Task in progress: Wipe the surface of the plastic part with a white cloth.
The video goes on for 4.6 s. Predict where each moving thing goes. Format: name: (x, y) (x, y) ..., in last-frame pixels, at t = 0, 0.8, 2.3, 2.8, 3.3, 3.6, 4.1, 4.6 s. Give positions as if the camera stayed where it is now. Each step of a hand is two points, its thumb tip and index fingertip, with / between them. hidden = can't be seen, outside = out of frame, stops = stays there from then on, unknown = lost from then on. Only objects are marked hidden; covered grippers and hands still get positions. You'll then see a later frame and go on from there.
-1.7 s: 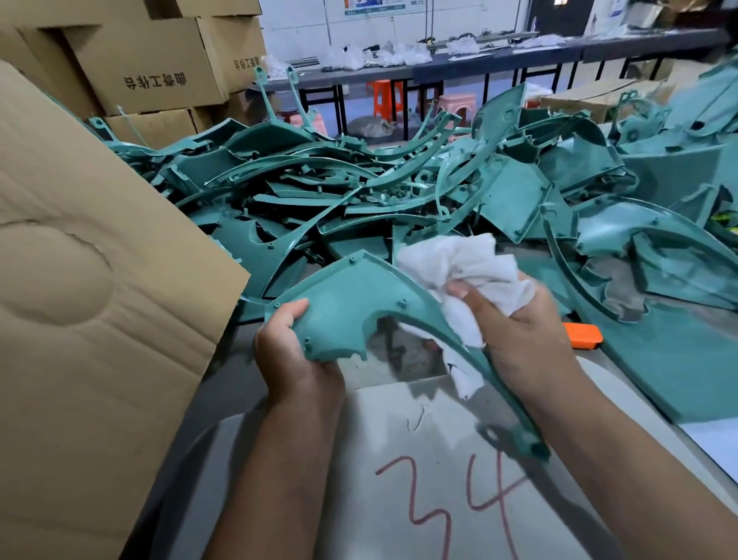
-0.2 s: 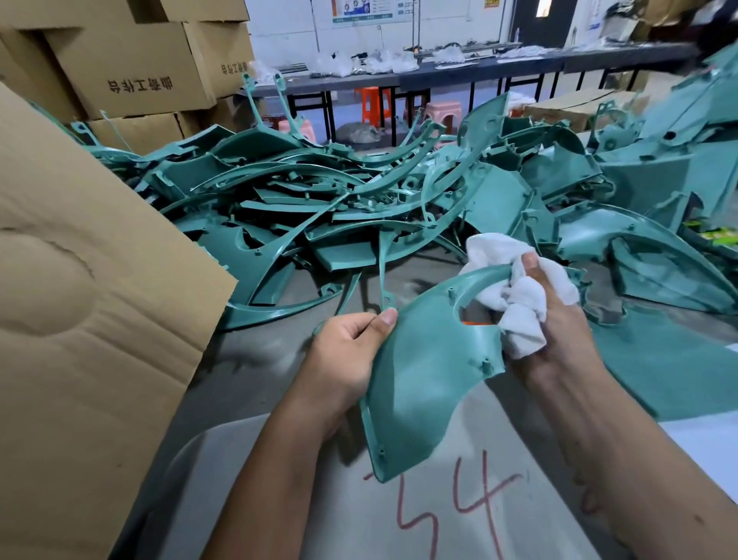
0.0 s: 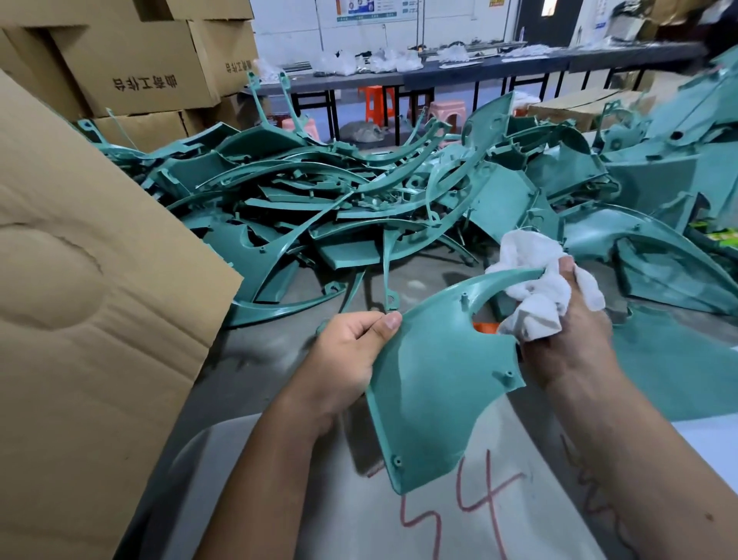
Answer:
teal curved plastic part: (441, 369) (370, 370) (416, 289) (399, 274) (401, 269) (415, 362) (377, 326) (323, 273)
white cloth: (540, 286) (505, 296) (509, 267) (534, 282) (474, 294) (470, 313) (440, 324) (422, 304)
left hand: (390, 314)/(405, 341) (346, 301)/(355, 321) (405, 314)/(397, 287) (377, 288)/(377, 272) (389, 289)/(383, 275) (403, 305)/(390, 309) (357, 272)/(359, 285) (259, 270)/(285, 283)
right hand: (561, 256)/(535, 271) (497, 259)/(521, 315) (524, 244)/(507, 259) (589, 256)/(555, 255) (464, 268)/(461, 292) (461, 282)/(468, 321) (426, 300)/(421, 329) (424, 301)/(407, 296)

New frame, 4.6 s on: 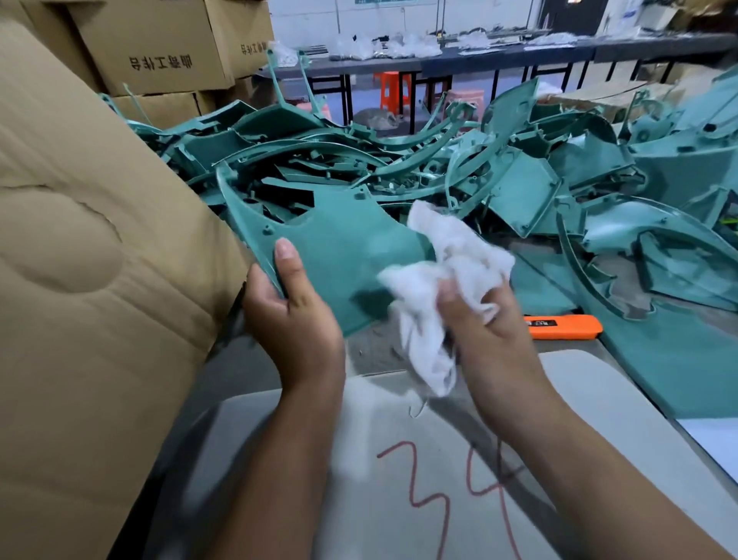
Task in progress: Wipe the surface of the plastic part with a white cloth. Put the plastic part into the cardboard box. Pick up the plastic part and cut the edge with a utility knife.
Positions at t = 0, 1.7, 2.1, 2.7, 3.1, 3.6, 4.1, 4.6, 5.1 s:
teal curved plastic part: (340, 252) outside hidden hidden hidden hidden hidden hidden hidden
white cloth: (438, 289) (443, 407) stops
teal curved plastic part: hidden hidden hidden hidden hidden (273, 150) (311, 96) (298, 123) (363, 273)
orange utility knife: (548, 328) (548, 328) (548, 328) (548, 328) (548, 328) (548, 328) (548, 328) (548, 328) (507, 321)
right hand: (444, 283)/(424, 279) (321, 52)/(324, 48) outside (167, 132)/(141, 132) (441, 165)/(449, 153) (350, 158)/(352, 153) (412, 71)/(402, 57) (458, 307)/(469, 310) (441, 335)/(453, 311)

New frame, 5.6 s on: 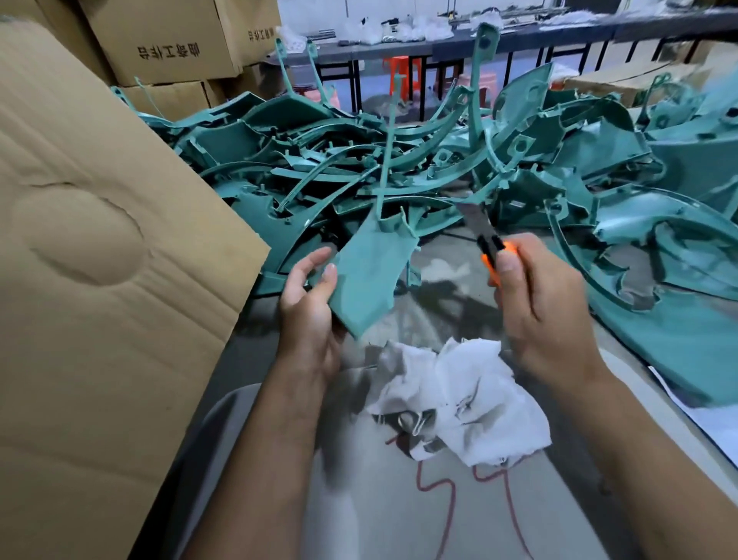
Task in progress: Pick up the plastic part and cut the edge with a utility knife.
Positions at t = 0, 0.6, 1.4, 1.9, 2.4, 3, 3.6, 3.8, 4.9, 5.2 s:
teal curved plastic part: (371, 268) (378, 300) (366, 308) (363, 305) (359, 296) (403, 258) (410, 280) (405, 287) (403, 285) (412, 291)
orange utility knife: (498, 260) (475, 295) (472, 302) (476, 295) (475, 283) (462, 285) (441, 288) (438, 295) (435, 299) (466, 281)
left hand: (335, 271)/(335, 253) (366, 284)/(360, 269) (352, 291)/(342, 278) (350, 290)/(339, 276) (341, 283)/(327, 262) (387, 271)/(354, 282) (432, 323)/(434, 327) (430, 333)/(427, 331) (415, 334)/(419, 329) (428, 331)/(435, 317)
right hand: (501, 246)/(495, 279) (455, 291)/(477, 316) (451, 295)/(480, 323) (454, 287)/(481, 315) (458, 274)/(481, 302) (466, 270)/(453, 266) (445, 285)/(429, 262) (437, 296)/(416, 279) (428, 300)/(415, 283) (460, 280)/(444, 253)

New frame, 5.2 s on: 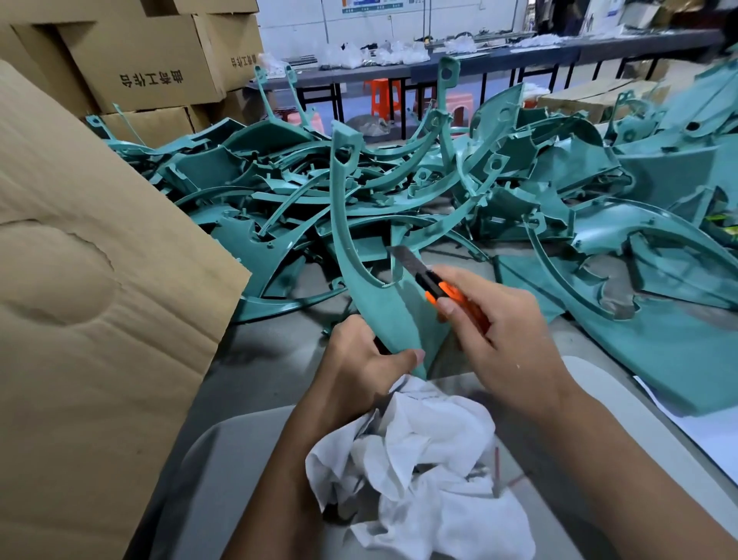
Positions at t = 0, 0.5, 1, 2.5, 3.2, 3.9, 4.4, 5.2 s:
teal curved plastic part: (398, 312) (402, 311) (395, 312) (377, 380) (407, 347) (370, 332) (364, 337) (356, 344)
orange utility knife: (450, 300) (453, 284) (443, 300) (520, 309) (554, 294) (462, 301) (474, 294) (464, 283)
left hand: (416, 351)/(422, 336) (414, 356)/(420, 338) (409, 354)/(418, 327) (370, 318)/(364, 305) (389, 319)/(394, 308) (344, 294)/(349, 282) (337, 300)/(341, 294) (332, 314)/(340, 313)
right hand: (444, 299)/(427, 272) (457, 288)/(437, 257) (449, 300)/(422, 276) (474, 277)/(482, 281) (523, 250)/(523, 268) (445, 303)/(461, 321) (458, 297)/(475, 319) (458, 288)/(459, 309)

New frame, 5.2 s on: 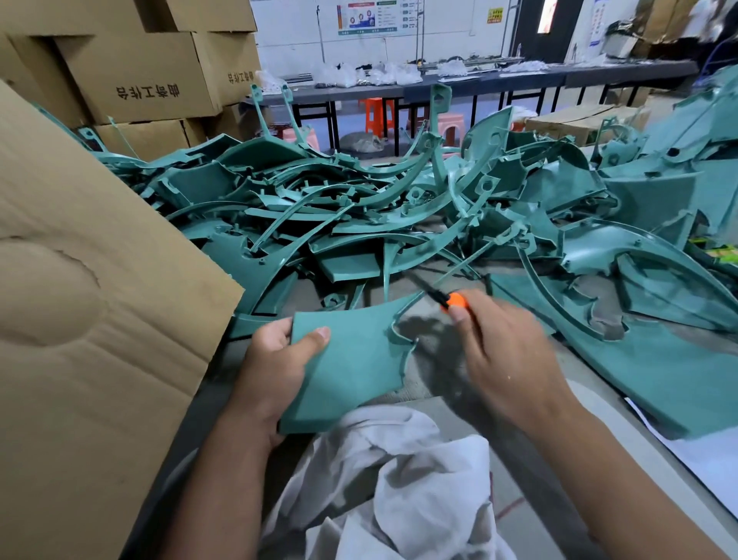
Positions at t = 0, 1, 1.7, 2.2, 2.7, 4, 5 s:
teal curved plastic part: (348, 364) (343, 377) (354, 381) (354, 383) (355, 383) (360, 379) (408, 270)
orange utility knife: (457, 303) (506, 296) (501, 317) (449, 352) (468, 334) (501, 363) (530, 340)
left hand: (324, 333)/(333, 331) (323, 351)/(329, 351) (330, 356)/(329, 360) (330, 358)/(330, 361) (332, 359)/(331, 365) (335, 359)/(334, 361) (364, 319)/(378, 308)
right hand: (452, 308)/(453, 329) (496, 293)/(503, 308) (493, 309)/(502, 316) (433, 348)/(445, 365) (464, 318)/(462, 334) (473, 349)/(452, 336) (530, 263)/(535, 297)

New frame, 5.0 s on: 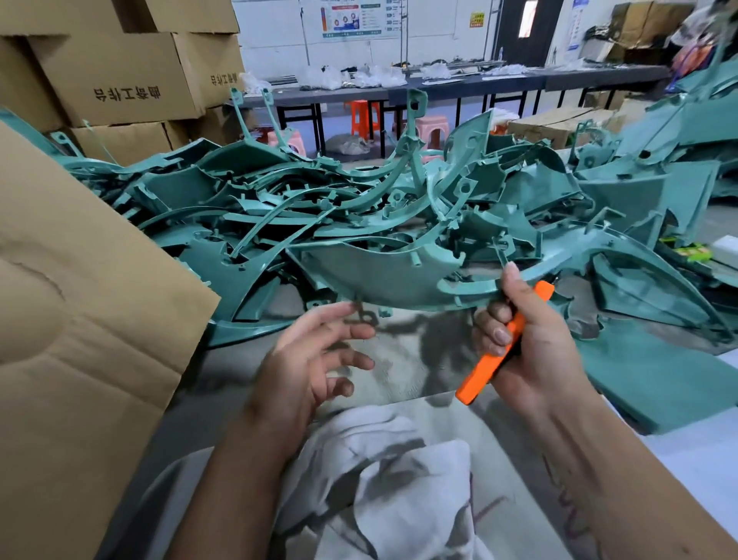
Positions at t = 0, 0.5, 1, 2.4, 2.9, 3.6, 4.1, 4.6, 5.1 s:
teal curved plastic part: (386, 275) (343, 294) (303, 289) (348, 311) (308, 297) (318, 298) (300, 301) (320, 310) (323, 311)
orange utility knife: (505, 342) (483, 349) (440, 305) (448, 311) (554, 282) (513, 278) (421, 339) (433, 359) (490, 312)
left hand: (342, 325)/(358, 313) (353, 319)/(338, 300) (299, 308)/(311, 296) (352, 317)/(348, 302) (311, 312)/(300, 313) (320, 316)/(308, 308) (320, 311)/(301, 313) (332, 322)/(323, 312) (339, 328)/(324, 302)
right hand: (504, 267)/(510, 299) (471, 274)/(474, 307) (430, 302)/(428, 322) (433, 305)/(440, 322) (542, 267)/(544, 306) (505, 275)/(501, 305) (399, 338)/(413, 350) (404, 357)/(415, 372) (447, 299)/(460, 331)

